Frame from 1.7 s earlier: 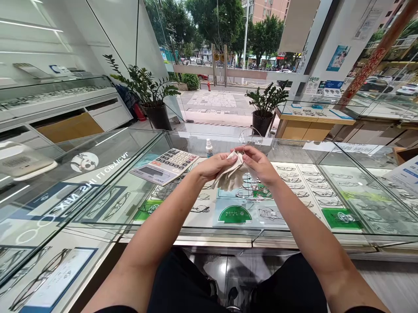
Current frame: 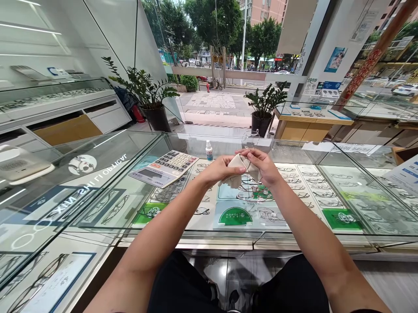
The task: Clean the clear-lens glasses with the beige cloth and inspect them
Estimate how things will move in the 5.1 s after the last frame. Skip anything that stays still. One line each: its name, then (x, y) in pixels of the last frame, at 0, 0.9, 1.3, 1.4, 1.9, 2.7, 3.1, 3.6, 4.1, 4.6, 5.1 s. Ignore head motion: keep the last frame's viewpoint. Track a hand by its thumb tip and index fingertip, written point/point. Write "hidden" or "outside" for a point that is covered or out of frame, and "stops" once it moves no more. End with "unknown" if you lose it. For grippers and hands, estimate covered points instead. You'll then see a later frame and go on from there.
clear-lens thin-framed glasses: (246, 153) (244, 153) (243, 152) (243, 152) (247, 156) (247, 156) (246, 152) (246, 151) (246, 151) (238, 149) (235, 153)
beige cleaning cloth: (238, 169) (236, 170) (232, 168) (233, 169) (238, 172) (239, 171) (243, 168) (240, 170) (239, 169) (225, 161) (225, 163)
left hand: (248, 173)/(240, 171) (249, 161)/(243, 158) (246, 156)/(241, 161) (246, 155)/(242, 162) (248, 166)/(242, 168) (248, 161)/(247, 167) (253, 167)/(248, 162) (246, 158)/(248, 161) (248, 157)/(244, 161) (229, 139)/(233, 147) (227, 138)/(232, 150)
right hand: (247, 154)/(242, 156) (243, 152)/(235, 152) (243, 153)/(234, 153) (244, 152)/(236, 153) (248, 150)/(244, 155) (248, 152)/(244, 155) (246, 152)/(241, 153) (247, 151)/(242, 152) (246, 151)/(241, 152) (242, 157)/(239, 162) (237, 159)/(236, 164)

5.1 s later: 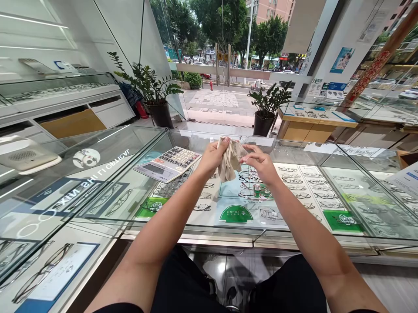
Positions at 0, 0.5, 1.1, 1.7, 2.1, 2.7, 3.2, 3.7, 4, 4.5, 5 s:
clear-lens thin-framed glasses: (239, 150) (239, 151) (238, 150) (239, 150) (239, 152) (238, 151) (239, 153) (240, 152) (241, 154) (253, 144) (259, 143)
beige cleaning cloth: (229, 160) (230, 160) (231, 160) (232, 160) (233, 163) (234, 160) (235, 161) (236, 160) (235, 162) (228, 157) (207, 179)
left hand: (231, 136)/(236, 148) (238, 145)/(237, 150) (243, 150)/(239, 155) (246, 157)/(240, 153) (238, 142)/(234, 156) (248, 155)/(240, 153) (240, 144)/(237, 156) (246, 159)/(242, 152) (243, 146)/(238, 156) (229, 135)/(229, 144) (238, 160)/(229, 168)
right hand: (240, 157)/(239, 162) (241, 157)/(239, 162) (242, 158)/(241, 163) (241, 158)/(240, 163) (240, 159)/(239, 165) (238, 161)/(238, 169) (238, 160)/(239, 168) (243, 158)/(243, 165) (238, 162)/(239, 170) (256, 147)/(255, 155) (263, 143)/(262, 151)

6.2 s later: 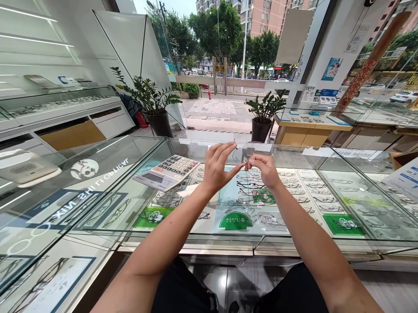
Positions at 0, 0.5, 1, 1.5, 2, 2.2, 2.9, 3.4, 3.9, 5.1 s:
clear-lens thin-framed glasses: (242, 156) (242, 156) (237, 149) (238, 147) stops
left hand: (244, 164)/(238, 144) (241, 161)/(229, 145) (233, 153)/(215, 142) (233, 153)/(220, 140) stops
right hand: (247, 160)/(250, 169) (256, 157)/(252, 155) (248, 156)/(257, 144) (252, 152)/(259, 140) stops

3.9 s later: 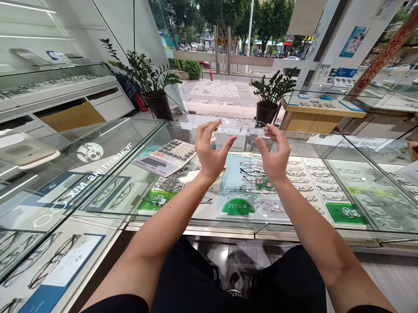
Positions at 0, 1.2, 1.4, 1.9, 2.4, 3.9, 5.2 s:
clear-lens thin-framed glasses: (243, 130) (245, 129) (244, 131) (240, 130) (237, 128) (241, 136) (259, 140)
left hand: (236, 138)/(222, 120) (239, 137)/(225, 122) (240, 139)/(222, 121) (239, 140)/(220, 123) (238, 140)/(220, 119) (242, 143)/(229, 122) (251, 142)/(249, 143)
right hand: (257, 139)/(265, 125) (259, 138)/(268, 123) (255, 142)/(266, 125) (268, 134)/(263, 125) (268, 134)/(259, 124) (258, 137)/(255, 136) (288, 132)/(292, 143)

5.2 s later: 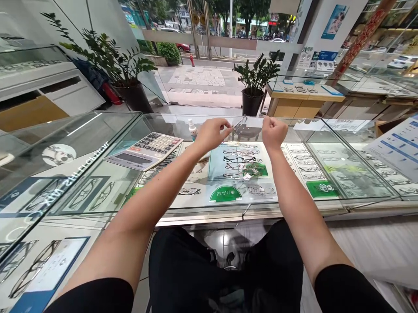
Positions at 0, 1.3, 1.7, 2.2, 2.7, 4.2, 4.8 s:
clear-lens thin-framed glasses: (238, 127) (241, 147) stops
display counter drawer: hidden (183, 230) (189, 220) (187, 218) (184, 228) (181, 255) (181, 256)
left hand: (231, 130)/(230, 132) (205, 230)/(203, 231) (204, 216)/(200, 221) (207, 214)/(200, 222) (206, 229)/(199, 238) (205, 281)/(194, 286) (205, 282)/(193, 289)
right hand: (267, 118)/(270, 128) (262, 116)/(266, 128) (255, 152)/(266, 166) (272, 183)/(273, 175) (273, 185)/(273, 176) (222, 225)/(221, 226) (233, 194)/(232, 196)

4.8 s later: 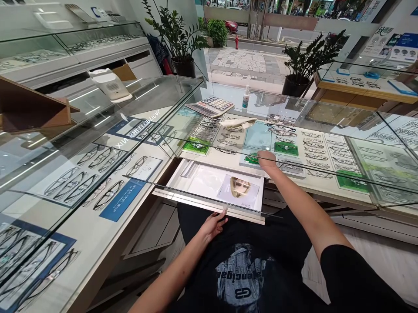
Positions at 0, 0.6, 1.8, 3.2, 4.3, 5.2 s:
dark-framed glasses: (282, 132) (282, 132) (270, 131) (257, 141) (259, 141) (269, 134)
left hand: (229, 211)/(219, 213) (241, 152)/(232, 159) (278, 133)/(276, 132) (254, 141)/(255, 145) (261, 142)/(257, 143) (287, 118)/(284, 120)
right hand: (262, 158)/(259, 161) (314, 153)/(317, 160) (319, 154)/(324, 159) stops

